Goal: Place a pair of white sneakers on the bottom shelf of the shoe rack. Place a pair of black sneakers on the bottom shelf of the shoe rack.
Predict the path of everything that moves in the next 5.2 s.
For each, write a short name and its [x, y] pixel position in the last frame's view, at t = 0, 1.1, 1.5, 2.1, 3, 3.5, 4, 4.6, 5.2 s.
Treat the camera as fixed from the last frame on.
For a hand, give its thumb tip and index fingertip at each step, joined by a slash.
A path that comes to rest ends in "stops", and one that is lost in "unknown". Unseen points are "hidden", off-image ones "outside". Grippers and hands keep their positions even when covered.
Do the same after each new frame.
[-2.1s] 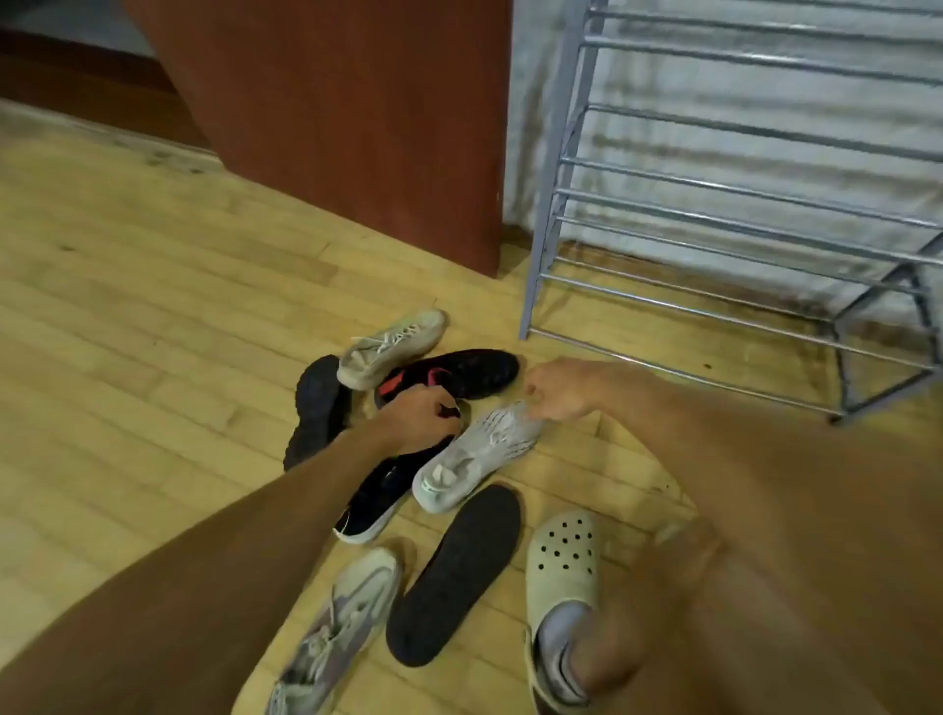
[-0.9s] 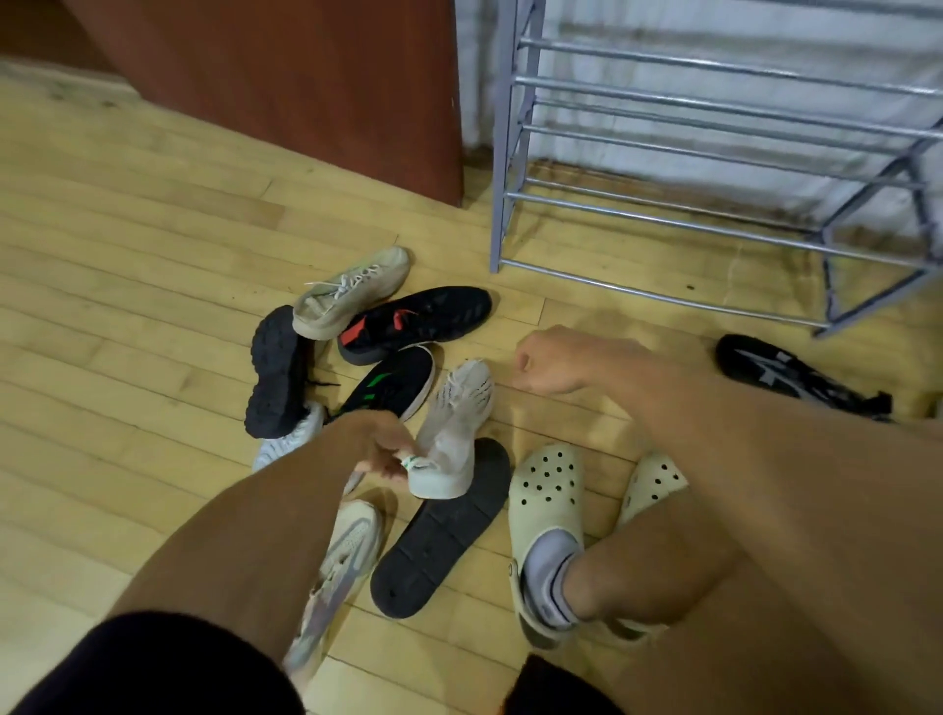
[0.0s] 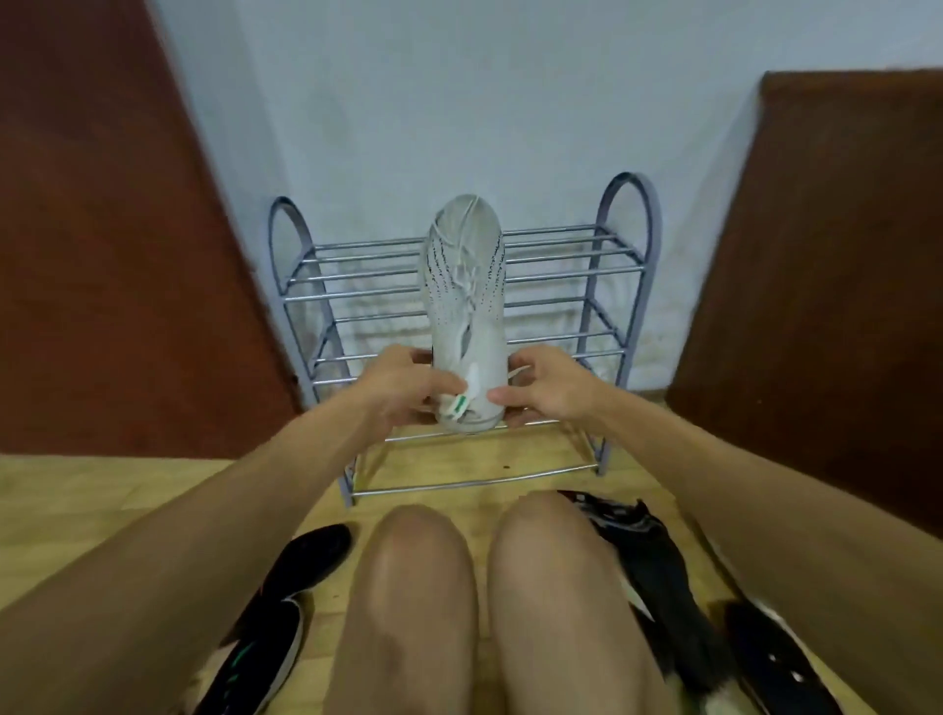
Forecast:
white knit sneaker with green heel tab: [466, 313] [569, 507] [562, 532] [579, 540] [550, 545] [530, 478] [527, 434] [526, 442] [526, 442]
white knit sneaker with green heel tab: hidden [618, 600] [617, 587] [648, 596] [638, 595] [592, 484] [568, 436] stops
black sneaker with gray mesh pattern: [607, 516] [607, 516] [607, 516] [607, 516] [607, 516] [607, 516] [607, 516] [607, 516] [586, 520]
left hand: [469, 390]/[457, 371] [568, 557]/[565, 543] [566, 582]/[553, 573] [587, 587]/[569, 579] [563, 586]/[539, 579] [541, 504]/[528, 502] [534, 452]/[523, 451] [539, 459]/[516, 466] [579, 508]/[571, 507]
right hand: [491, 400]/[496, 384] [640, 635]/[657, 621] [642, 630]/[650, 606] [663, 694]/[642, 656] [686, 658]/[694, 652] [619, 517]/[618, 504] [585, 458]/[588, 452] [612, 480]/[610, 484] [624, 524]/[641, 512]

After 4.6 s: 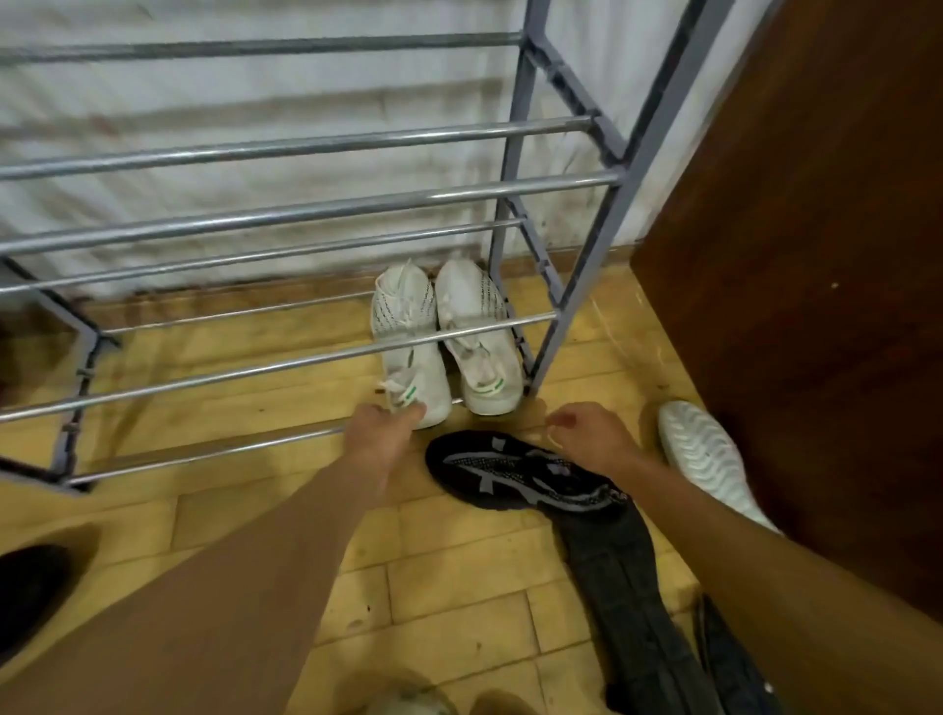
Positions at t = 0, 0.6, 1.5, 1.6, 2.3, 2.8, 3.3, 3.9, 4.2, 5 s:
black sneaker with gray mesh pattern: [519, 475] [518, 488] hidden hidden hidden outside outside outside outside outside
left hand: [424, 404]/[387, 408] [494, 520]/[480, 509] outside/[414, 596] unknown
right hand: [553, 426]/[548, 425] [570, 501]/[593, 468] [514, 702]/[495, 528] unknown

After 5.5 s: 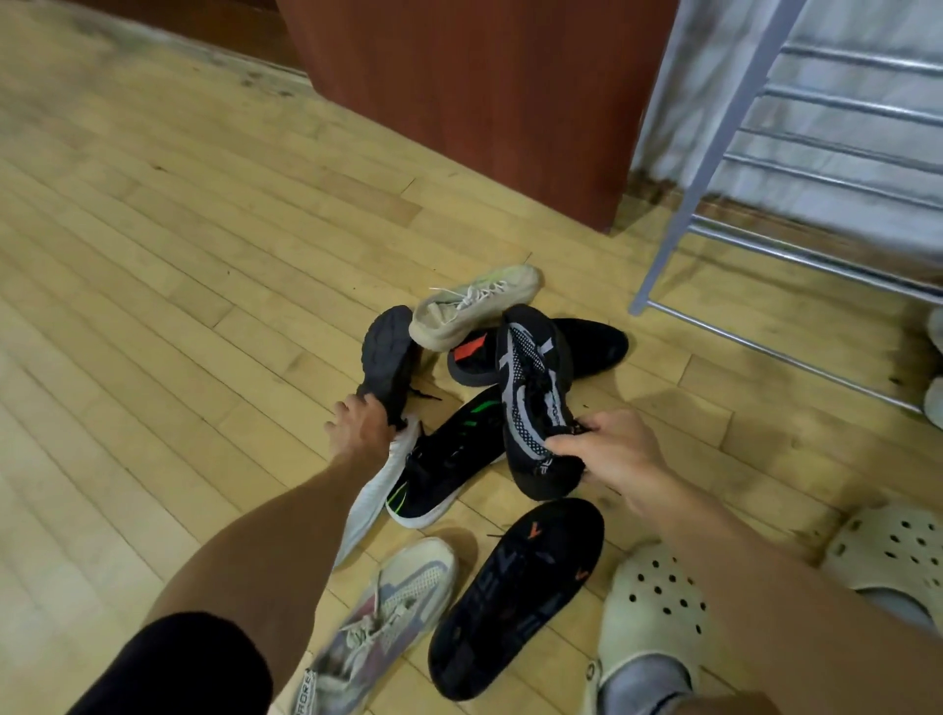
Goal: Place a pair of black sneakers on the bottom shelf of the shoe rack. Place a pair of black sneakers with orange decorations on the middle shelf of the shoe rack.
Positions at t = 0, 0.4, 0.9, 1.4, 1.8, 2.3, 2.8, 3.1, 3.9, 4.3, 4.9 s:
black sneaker with gray mesh pattern: [536, 400] [531, 403] [556, 490] [595, 439] [769, 401] [827, 311] [796, 296] stops
black sneaker with gray mesh pattern: [387, 363] [389, 427] [414, 495] [484, 443] [672, 396] [749, 283] [732, 268] stops
black sneaker with orange marks: [516, 596] [516, 596] [516, 596] [516, 596] [516, 596] [516, 596] [516, 596] [516, 596] [516, 596] [516, 596] [509, 575]
left hand: [391, 423]/[363, 406] [368, 444]/[382, 453] [417, 563]/[401, 545] [468, 528]/[472, 505] [649, 459]/[642, 433] [725, 317]/[717, 300] [703, 281]/[699, 281] [691, 312]/[692, 320] [491, 574]/[490, 556] [511, 647]/[472, 593] [502, 642]/[485, 602]
right hand: [544, 445]/[552, 440] [532, 457]/[543, 452] [558, 539]/[584, 521] [598, 493]/[614, 474] [788, 446]/[798, 444] [846, 342]/[851, 352] [802, 325]/[804, 328] [801, 343]/[798, 341] [608, 557]/[599, 533] [609, 551]/[600, 536] [628, 563]/[619, 545]

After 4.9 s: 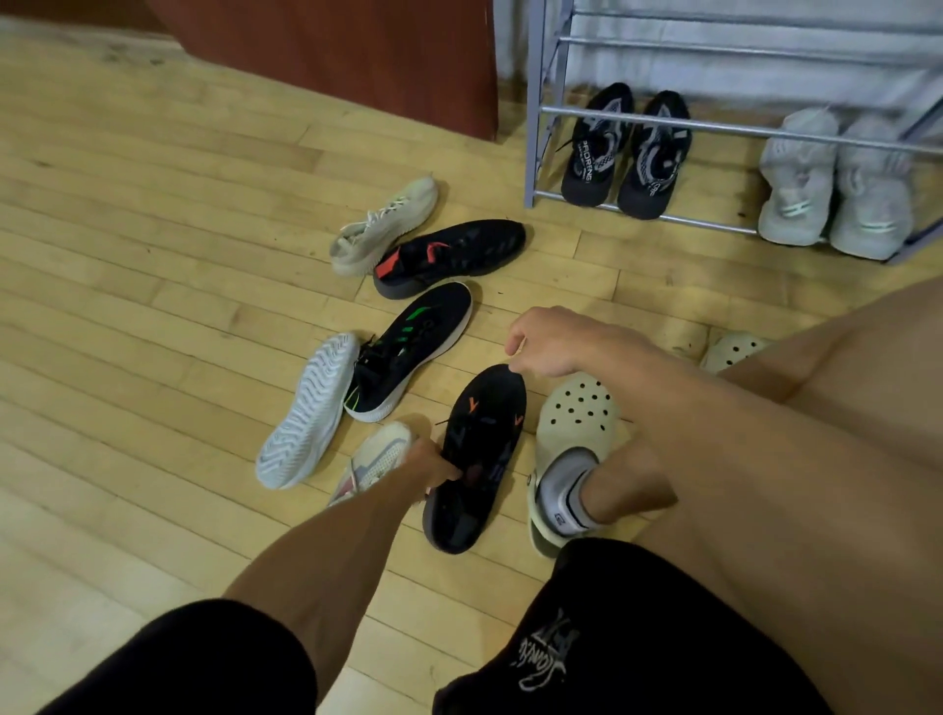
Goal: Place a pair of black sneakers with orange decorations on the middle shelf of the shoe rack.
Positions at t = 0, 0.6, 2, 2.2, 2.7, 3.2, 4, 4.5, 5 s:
black sneaker with orange marks: [474, 458] [510, 138] outside [872, 365] [798, 367] [823, 347] [820, 363] outside [881, 130]
black sneaker with orange marks: [872, 446] [872, 446] [872, 446] [872, 446] [872, 446] [867, 427] [855, 452] outside outside
left hand: [456, 476]/[441, 457] [483, 152]/[466, 134] outside outside/[942, 406] [894, 416]/[834, 381] [927, 404]/[873, 383] [909, 380]/[876, 386] outside [883, 160]/[863, 155]
right hand: [514, 364]/[513, 361] [516, 167]/[522, 170] outside outside outside [941, 529]/outside [922, 509]/[914, 509] outside outside

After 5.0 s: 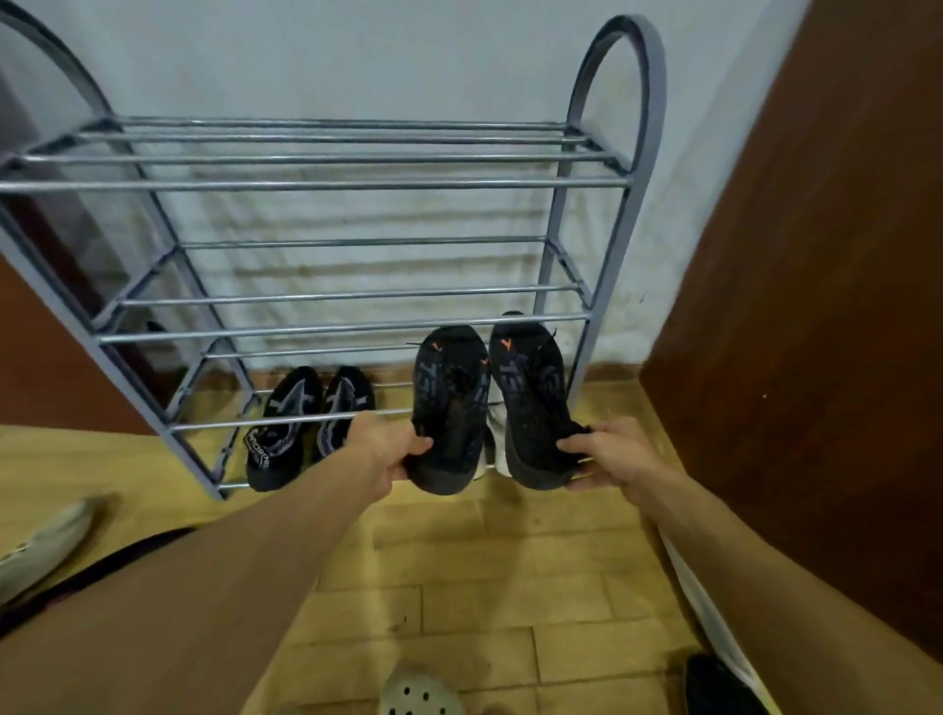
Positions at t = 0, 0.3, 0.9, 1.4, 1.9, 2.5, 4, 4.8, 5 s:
black sneaker with orange marks: [448, 408] [445, 358] [453, 355] stops
black sneaker with orange marks: [532, 400] [515, 365] stops
black sneaker with red heel stripe: outside outside outside outside outside outside outside [55, 512] [113, 514]
black sneaker with red heel stripe: [96, 572] [96, 572] [96, 572] [96, 572] [96, 572] [96, 572] [96, 572] [96, 572] [70, 605]
left hand: [429, 450]/[424, 442] [429, 387]/[426, 380] [447, 373]/[427, 346] [608, 657]/[600, 637] outside outside outside unknown
right hand: [556, 448]/[561, 444] [531, 398]/[537, 396] [546, 396]/[555, 394] [655, 669]/[657, 641] outside outside outside [101, 557]/[117, 536] [160, 555]/[170, 541]

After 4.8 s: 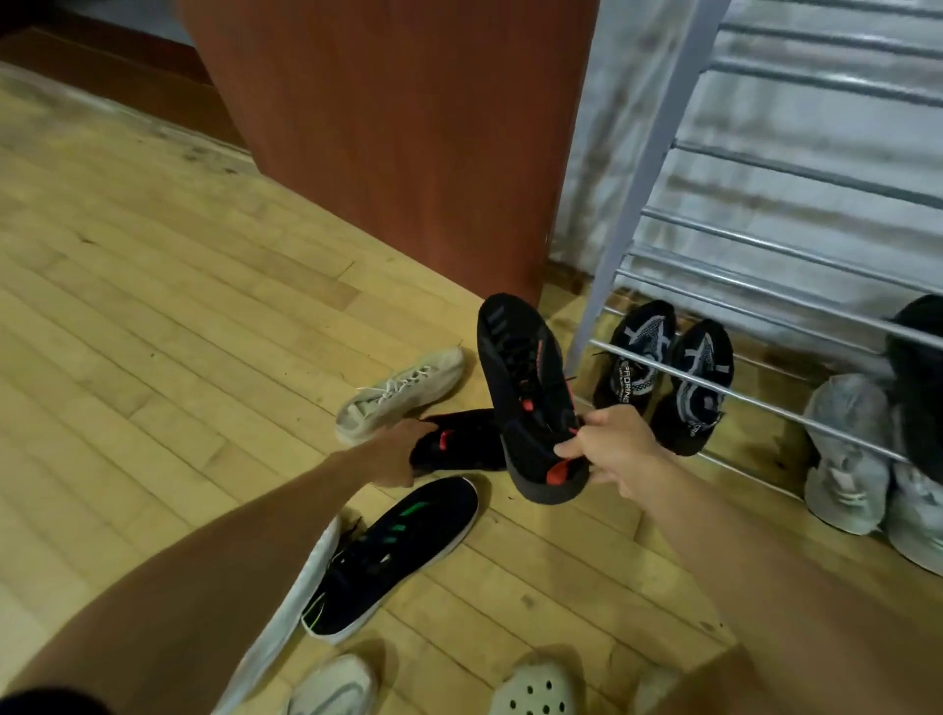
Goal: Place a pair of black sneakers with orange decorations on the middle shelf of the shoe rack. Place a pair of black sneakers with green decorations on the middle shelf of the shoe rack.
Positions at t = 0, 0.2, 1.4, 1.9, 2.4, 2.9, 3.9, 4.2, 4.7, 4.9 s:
black sneaker with red heel stripe: [530, 397] [547, 409] [552, 460] [759, 484] [827, 388] [776, 331] [764, 339] stops
black sneaker with red heel stripe: [460, 442] [454, 442] [427, 461] [532, 448] [710, 346] [689, 305] [682, 321] stops
right hand: [553, 453]/[554, 434] [573, 464]/[571, 449] [581, 508]/[588, 484] [780, 545]/[778, 529] [808, 444]/[817, 442] [765, 379]/[768, 368] [457, 591]/[467, 546] [430, 642]/[445, 619] [472, 576]/[479, 591] [478, 568]/[490, 583]

